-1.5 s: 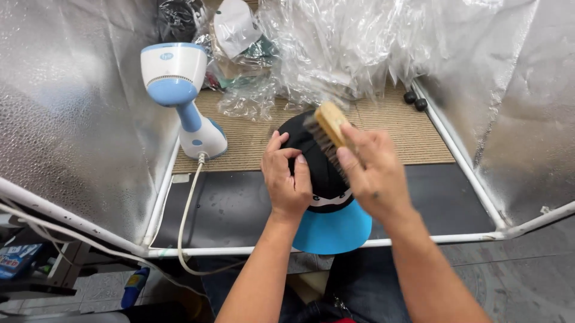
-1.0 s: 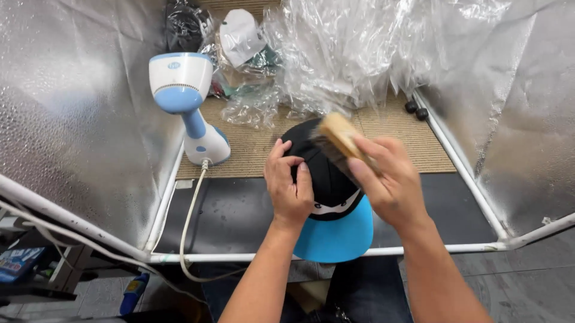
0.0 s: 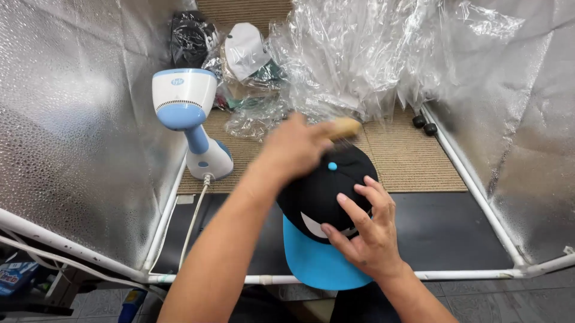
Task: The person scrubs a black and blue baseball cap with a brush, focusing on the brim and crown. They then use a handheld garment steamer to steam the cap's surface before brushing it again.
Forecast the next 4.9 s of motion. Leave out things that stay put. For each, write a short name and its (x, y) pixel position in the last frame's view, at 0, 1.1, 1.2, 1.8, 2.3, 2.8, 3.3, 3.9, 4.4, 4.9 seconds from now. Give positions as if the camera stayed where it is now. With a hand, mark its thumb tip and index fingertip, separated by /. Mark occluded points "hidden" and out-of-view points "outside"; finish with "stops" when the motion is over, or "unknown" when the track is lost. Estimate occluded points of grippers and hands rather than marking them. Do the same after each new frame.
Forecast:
wooden bristle brush: (331, 132) (274, 150) (288, 145) (271, 198) (301, 166) (274, 146) (334, 143) (309, 120) (300, 138) (296, 136)
left hand: (331, 138)/(340, 126) (275, 157)/(270, 146) (294, 164)/(286, 138) (274, 205)/(266, 197) (307, 186)/(300, 162) (280, 156)/(269, 139) (331, 155)/(334, 136) (311, 124)/(301, 118) (296, 139)/(293, 137) (291, 139)/(288, 132)
right hand: (327, 223)/(340, 199) (321, 223)/(336, 201) (326, 218)/(338, 197) (317, 225)/(350, 182) stops

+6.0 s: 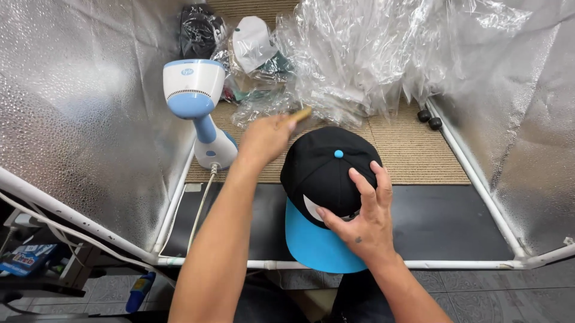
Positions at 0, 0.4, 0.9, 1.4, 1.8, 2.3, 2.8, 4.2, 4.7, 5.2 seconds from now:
wooden bristle brush: (296, 118) (339, 135) (292, 144) (269, 177) (271, 180) (296, 140) (280, 139) (348, 122) (352, 135) (341, 116)
left hand: (300, 120)/(297, 115) (340, 154)/(343, 135) (297, 158)/(286, 141) (268, 189)/(259, 177) (271, 192)/(260, 176) (302, 156)/(292, 137) (278, 151)/(271, 138) (340, 128)/(344, 116) (340, 142)/(349, 122) (326, 124)/(328, 105)

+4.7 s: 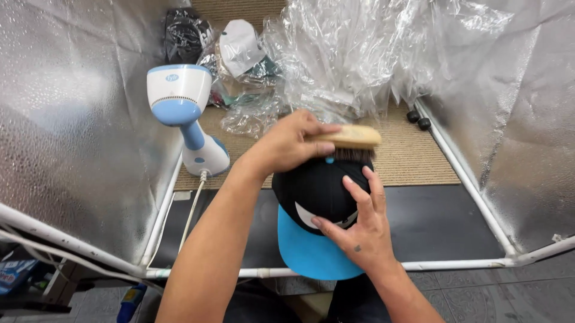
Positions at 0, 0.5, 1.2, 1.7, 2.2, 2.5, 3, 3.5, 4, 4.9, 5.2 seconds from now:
wooden bristle brush: (343, 141) (331, 122) (290, 135) (285, 133) (265, 191) (317, 200) (326, 150) (323, 138) (339, 120) (353, 143) (379, 169)
left hand: (331, 148)/(339, 128) (316, 130)/(317, 112) (287, 137)/(284, 136) (283, 139)/(278, 130) (263, 204)/(257, 197) (311, 230)/(311, 202) (355, 214)/(333, 184) (353, 207)/(331, 178) (354, 208)/(332, 179) (352, 208)/(332, 179) (317, 159)/(311, 151)
right hand: (318, 222)/(345, 182) (316, 219)/(346, 178) (316, 217)/(345, 178) (316, 218)/(346, 179) (316, 220)/(345, 180) (344, 222)/(361, 169) (351, 129)/(355, 112) (342, 147)/(340, 140) (347, 123)/(352, 113) (360, 139)/(355, 134) (387, 163)/(389, 158)

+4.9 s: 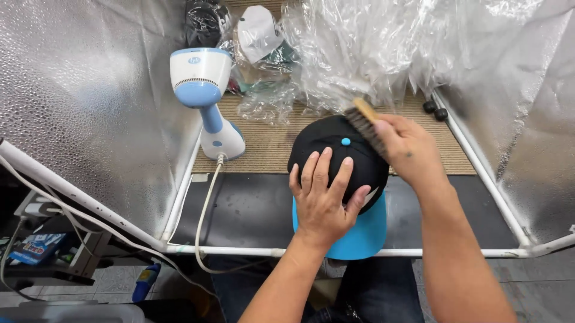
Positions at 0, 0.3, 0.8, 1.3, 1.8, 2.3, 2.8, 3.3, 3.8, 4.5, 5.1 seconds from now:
wooden bristle brush: (370, 127) (395, 154) (395, 172) (359, 128) (382, 142) (404, 157) (369, 156) (382, 135) (310, 211) (338, 238) (435, 206)
left hand: (368, 189)/(349, 160) (334, 141)/(328, 134) (330, 144)/(322, 126) (330, 147)/(311, 118) (329, 144)/(309, 112) (334, 130)/(325, 125) (323, 124)/(325, 122) (316, 123)/(325, 119) (317, 131)/(324, 122) stops
right hand: (378, 122)/(373, 119) (404, 147)/(406, 144) (402, 169)/(399, 167) (369, 134)/(376, 114) (373, 129)/(371, 133) (418, 157)/(416, 146) (376, 176)/(384, 152) (392, 150)/(399, 134) (315, 232)/(315, 214) (347, 259)/(345, 237) (440, 234)/(456, 197)

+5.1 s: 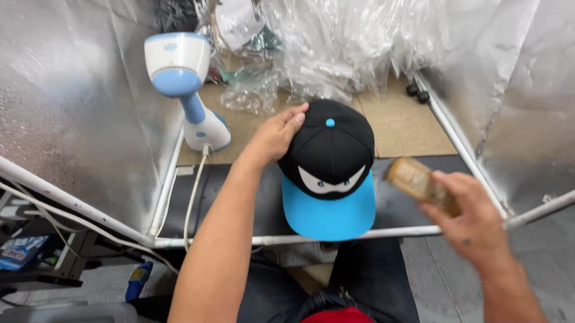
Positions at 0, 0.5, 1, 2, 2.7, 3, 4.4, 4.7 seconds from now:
black cap with blue brim: (327, 169) (327, 168) (327, 170) (329, 171) (328, 171) (329, 169) (331, 169) (338, 165)
wooden bristle brush: (420, 185) (420, 160) (316, 161) (333, 102) (418, 151) (438, 158) (444, 151) (444, 151)
left hand: (301, 116)/(307, 106) (302, 116)/(308, 107) (303, 115)/(309, 108) (298, 116)/(294, 107) (298, 114)/(292, 107) (295, 114)/(289, 120) (293, 131)/(282, 135) (295, 134)/(279, 133)
right hand: (424, 211)/(438, 175) (414, 180)/(435, 159) (326, 185)/(328, 164) (338, 106)/(345, 97) (429, 142)/(425, 151) (458, 163)/(454, 167) (369, 128)/(363, 131) (369, 119)/(357, 123)

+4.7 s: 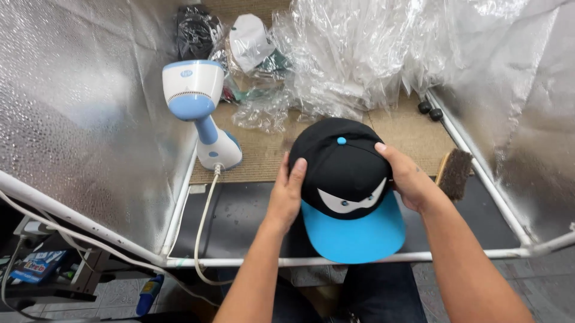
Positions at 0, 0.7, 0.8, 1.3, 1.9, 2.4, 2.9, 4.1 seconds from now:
black cap with blue brim: (346, 188) (338, 135) (337, 136) (342, 136) (332, 130) (338, 134) (338, 138) (335, 129)
white and blue handheld garment steamer: (200, 116) (200, 116) (200, 116) (200, 116) (199, 116) (199, 115) (199, 115) (234, 107)
left hand: (302, 159)/(287, 155) (327, 154)/(286, 144) (319, 148)/(290, 144) (297, 150)/(294, 154) (221, 130)/(182, 125) (291, 135)/(293, 150) (292, 144)/(294, 146) (255, 110)/(236, 93)
right hand: (377, 143)/(365, 145) (349, 77)/(343, 87) (344, 86)/(340, 90) (343, 87)/(337, 88) (308, 108)/(309, 94) (319, 96)/(325, 79) (319, 94)/(325, 84) (329, 114)/(341, 90)

